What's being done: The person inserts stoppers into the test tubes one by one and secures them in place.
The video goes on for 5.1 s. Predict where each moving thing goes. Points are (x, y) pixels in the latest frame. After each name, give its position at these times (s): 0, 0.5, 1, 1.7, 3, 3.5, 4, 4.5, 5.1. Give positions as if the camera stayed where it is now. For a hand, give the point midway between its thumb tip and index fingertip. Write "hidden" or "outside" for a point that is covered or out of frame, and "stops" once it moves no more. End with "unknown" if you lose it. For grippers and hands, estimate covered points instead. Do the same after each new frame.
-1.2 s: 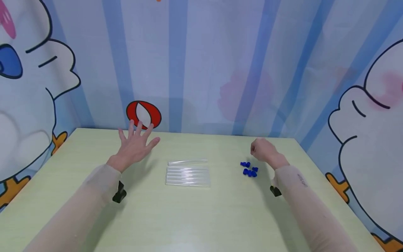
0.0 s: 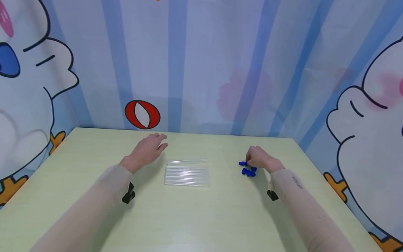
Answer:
clear test tube: (187, 162) (187, 162) (188, 161) (187, 158) (188, 147) stops
blue stopper: (246, 165) (246, 165) (246, 164) (245, 164) (247, 157) (246, 150) (244, 149) (240, 147) (235, 145)
left hand: (170, 141) (180, 153) (185, 159) (186, 157) (186, 148) stops
right hand: (243, 160) (243, 161) (243, 161) (241, 160) (241, 156) (240, 149) (238, 149) (235, 148) (230, 146)

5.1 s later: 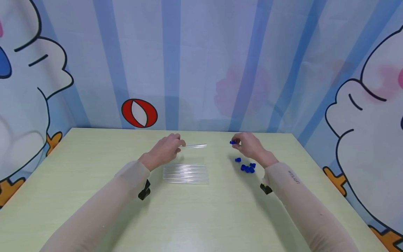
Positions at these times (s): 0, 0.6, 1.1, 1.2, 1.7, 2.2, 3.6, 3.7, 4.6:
blue stopper: (233, 142) (226, 142) (221, 143) (220, 143) (217, 143) (214, 144) (210, 144) stops
right hand: (229, 143) (222, 143) (218, 144) (217, 144) (214, 145) (211, 145) (207, 145) (206, 144) (210, 142)

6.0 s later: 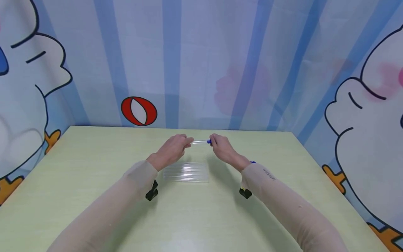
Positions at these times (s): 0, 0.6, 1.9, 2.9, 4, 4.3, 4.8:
clear test tube: (192, 143) (191, 142) (189, 141) (161, 138) (135, 140) (130, 144) (127, 149)
blue stopper: (210, 141) (209, 140) (203, 134) (174, 129) (145, 129) (139, 132) (134, 135)
left hand: (192, 145) (192, 144) (192, 141) (168, 137) (144, 137) (139, 140) (136, 144)
right hand: (210, 140) (209, 139) (211, 132) (230, 139) (235, 149) (234, 152) (234, 155)

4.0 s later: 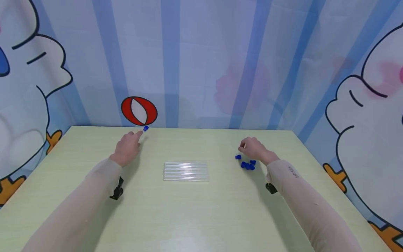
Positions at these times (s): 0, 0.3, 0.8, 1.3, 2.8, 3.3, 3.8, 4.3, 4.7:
clear test tube: (136, 140) (131, 144) (127, 149) (127, 152) hidden (126, 153) stops
blue stopper: (145, 129) (139, 132) (134, 135) stops
left hand: (145, 137) (140, 139) (137, 144) (136, 145) (161, 140) (178, 147) (187, 159) (189, 159) (188, 153)

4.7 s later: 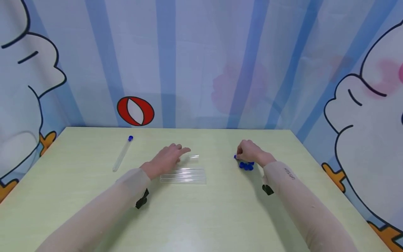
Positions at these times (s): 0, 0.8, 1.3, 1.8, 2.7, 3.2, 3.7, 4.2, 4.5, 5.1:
clear test tube: (180, 158) (180, 151) (181, 149) (183, 148) stops
blue stopper: (236, 157) (230, 141) (224, 141) (217, 143) (209, 145) stops
left hand: (185, 154) (185, 148) (187, 147) (188, 147) (190, 147) (190, 148) (191, 148) (192, 149) (192, 148) (195, 146)
right hand: (233, 155) (228, 140) (222, 140) (216, 142) (209, 145) stops

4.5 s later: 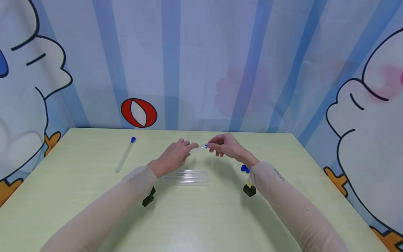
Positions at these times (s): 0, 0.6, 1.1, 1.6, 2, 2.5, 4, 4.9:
clear test tube: (188, 150) (188, 148) (187, 148) (188, 147) (190, 149) (191, 150) (151, 143) (136, 150)
blue stopper: (207, 146) (209, 146) (209, 146) (209, 145) (209, 143) (209, 142) (164, 133) (143, 135)
left hand: (194, 150) (197, 147) (196, 148) (198, 146) (198, 147) (198, 148) (161, 140) (146, 142)
right hand: (207, 144) (209, 146) (210, 145) (210, 144) (210, 143) (211, 142) (245, 156) (249, 163)

